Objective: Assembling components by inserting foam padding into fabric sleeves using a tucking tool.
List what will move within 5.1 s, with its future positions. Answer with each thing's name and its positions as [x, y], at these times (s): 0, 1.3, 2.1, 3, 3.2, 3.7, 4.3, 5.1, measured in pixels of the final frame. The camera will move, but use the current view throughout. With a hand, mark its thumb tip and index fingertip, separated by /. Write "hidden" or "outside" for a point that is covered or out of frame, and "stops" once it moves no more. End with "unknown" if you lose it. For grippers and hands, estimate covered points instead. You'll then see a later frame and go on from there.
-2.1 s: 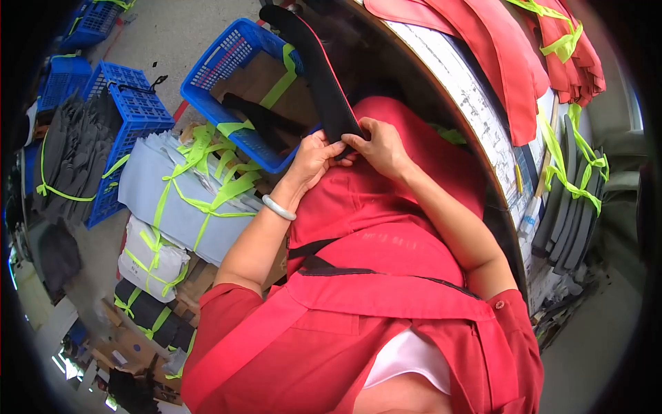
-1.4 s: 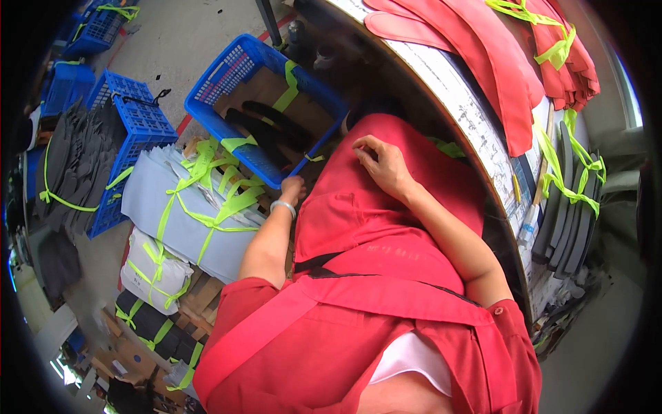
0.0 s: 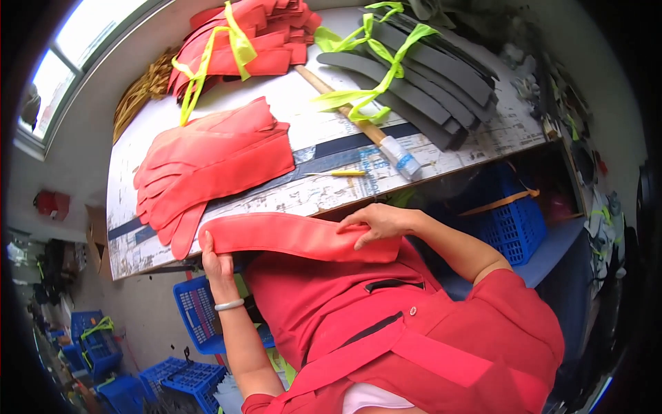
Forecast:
red and black fabric sleeve: [298, 235] [304, 235] [251, 226] [301, 249] [310, 258] [295, 251] [288, 253] [296, 256]
gray foam strip: hidden [473, 146] [317, 271] [303, 288] [305, 290] [312, 288] [313, 291] [328, 288]
left hand: [204, 233]/[209, 223] [203, 231]/[210, 221] [195, 251]/[199, 238] [202, 296]/[215, 261] [209, 296]/[223, 263] [243, 292]/[249, 281] [250, 301]/[255, 291] [256, 288]/[255, 283]
right hand: [359, 246]/[343, 230] [566, 255]/[549, 199] [241, 267]/[235, 244] [234, 276]/[243, 264] [233, 282]/[238, 271] [249, 301]/[261, 285] [257, 308]/[261, 298] [269, 288]/[270, 282]

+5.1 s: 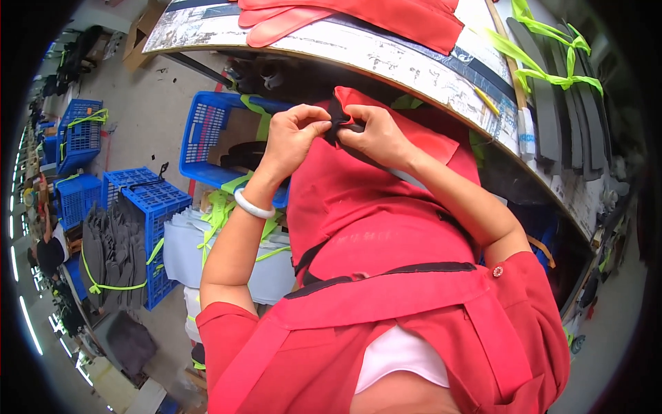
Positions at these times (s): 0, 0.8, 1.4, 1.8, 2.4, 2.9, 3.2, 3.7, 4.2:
red and black fabric sleeve: [398, 122] [246, 82] [302, 101] [296, 103] [290, 103] [288, 99] [286, 94] [288, 95] [292, 93]
gray foam strip: [403, 177] [413, 175] [405, 183] [356, 146] [348, 144] [412, 181] [407, 181] stops
left hand: [326, 123]/[328, 117] [295, 67]/[324, 48] [324, 94]/[334, 87] [326, 91]/[335, 89] [332, 94]/[335, 96] [326, 92]/[336, 90] [328, 96]/[338, 89] [329, 97]/[335, 91] [328, 95]/[334, 93]
right hand: [342, 132]/[343, 128] [332, 78]/[329, 28] [339, 125]/[324, 93] [364, 155]/[340, 124] [356, 147]/[338, 124] [351, 139]/[341, 125] [354, 145]/[339, 124] [353, 145]/[338, 129] [356, 147]/[347, 135]

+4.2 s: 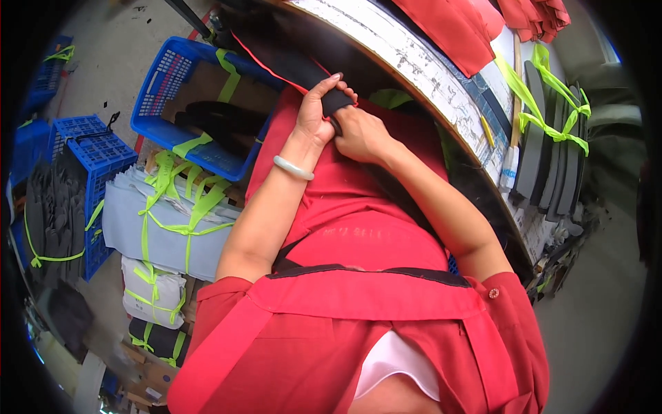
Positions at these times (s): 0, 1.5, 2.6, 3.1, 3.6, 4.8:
red and black fabric sleeve: [292, 65] [296, 68] [303, 67] [312, 64] [304, 64] [314, 73]
gray foam strip: [391, 188] [389, 186] [350, 141] [340, 130] [336, 130] [339, 125]
right hand: [346, 142]/[338, 126] [344, 138]/[334, 118] [355, 145]/[341, 120] [351, 142]/[338, 116] [347, 139]/[335, 114] [351, 123]/[341, 112]

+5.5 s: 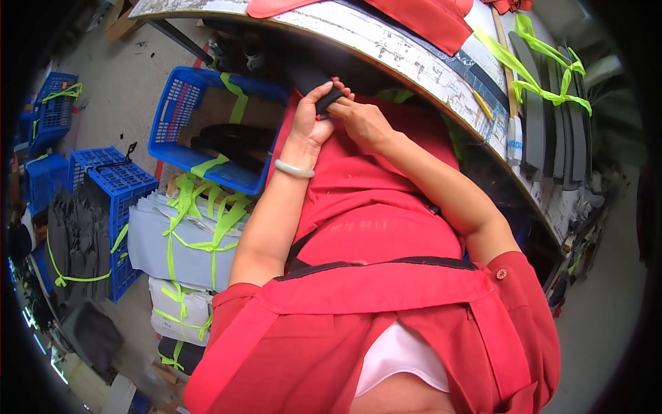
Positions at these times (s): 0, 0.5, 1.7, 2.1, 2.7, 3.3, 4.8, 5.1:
red and black fabric sleeve: [305, 72] [260, 69] [391, 15] [257, 58] [258, 55] [227, 80] [328, 120] [343, 129]
left hand: [328, 85]/[336, 80] [298, 95]/[304, 89] [351, 126]/[357, 136] [307, 90]/[312, 87] [308, 95]/[315, 91] [306, 114]/[305, 106] [308, 105]/[303, 98] [308, 103]/[306, 98]
right hand: [342, 118]/[329, 110] [323, 134]/[311, 131] [383, 15]/[365, 25] [347, 129]/[331, 101] [325, 143]/[329, 143] [329, 119]/[333, 123] [332, 102]/[339, 105] [330, 100]/[334, 103]

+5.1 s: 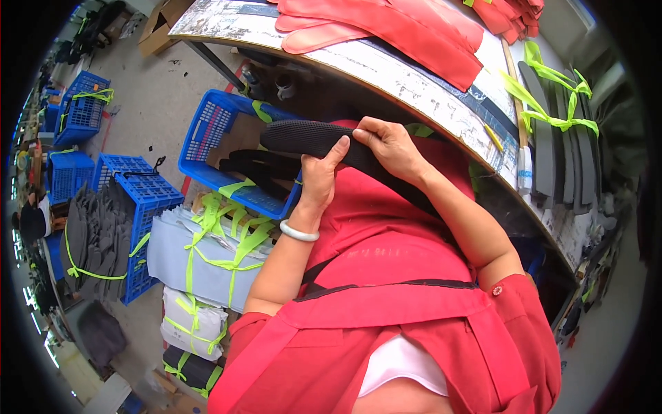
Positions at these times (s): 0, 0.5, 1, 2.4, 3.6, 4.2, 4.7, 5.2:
red and black fabric sleeve: [367, 162] [400, 183] [402, 188] [354, 166] [346, 171] [351, 173] [356, 179] [360, 179]
yellow-handled awl: [493, 137] [493, 137] [493, 137] [433, 157] [405, 167] [400, 169] [401, 176] [402, 181]
left hand: [337, 137]/[335, 132] [333, 142]/[337, 136] [341, 151]/[345, 151] [371, 158]/[374, 143] [362, 171]/[367, 159] [369, 169]/[375, 157] [369, 189]/[376, 175] [373, 188]/[381, 180]
right hand: [357, 135]/[360, 138] [354, 134]/[358, 135] [340, 135]/[346, 147] [412, 160]/[405, 152] [395, 171]/[390, 166] [389, 168]/[379, 178] [397, 182]/[398, 177] [395, 182]/[389, 194]

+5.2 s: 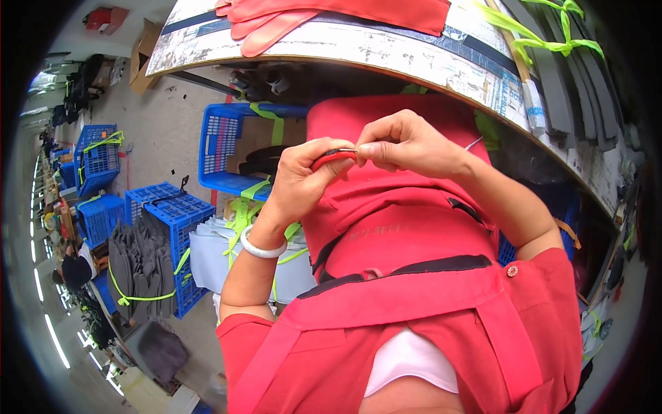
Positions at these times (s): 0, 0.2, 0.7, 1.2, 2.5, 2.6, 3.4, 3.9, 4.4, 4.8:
red and black fabric sleeve: [333, 159] [334, 156] [324, 201] [326, 220] [265, 127] [271, 157] [281, 143] [306, 119] [247, 132] [252, 133]
yellow-handled awl: [369, 151] [375, 132] [480, 62] stops
left hand: [350, 164]/[356, 154] [355, 166]/[352, 138] [370, 154]/[348, 99] [363, 160]/[361, 157] [295, 151]/[300, 143] [254, 143]/[261, 135] [296, 144]/[299, 138] [343, 144]/[344, 131] [323, 152]/[321, 143] [316, 149]/[314, 141]
right hand: [362, 154]/[364, 167] [373, 135]/[372, 137] [359, 122]/[355, 117] [349, 122]/[350, 125] [322, 160]/[325, 160] [331, 180]/[334, 178] [323, 155]/[330, 154] [303, 102]/[315, 104] [330, 161]/[335, 156] [326, 154]/[329, 155]

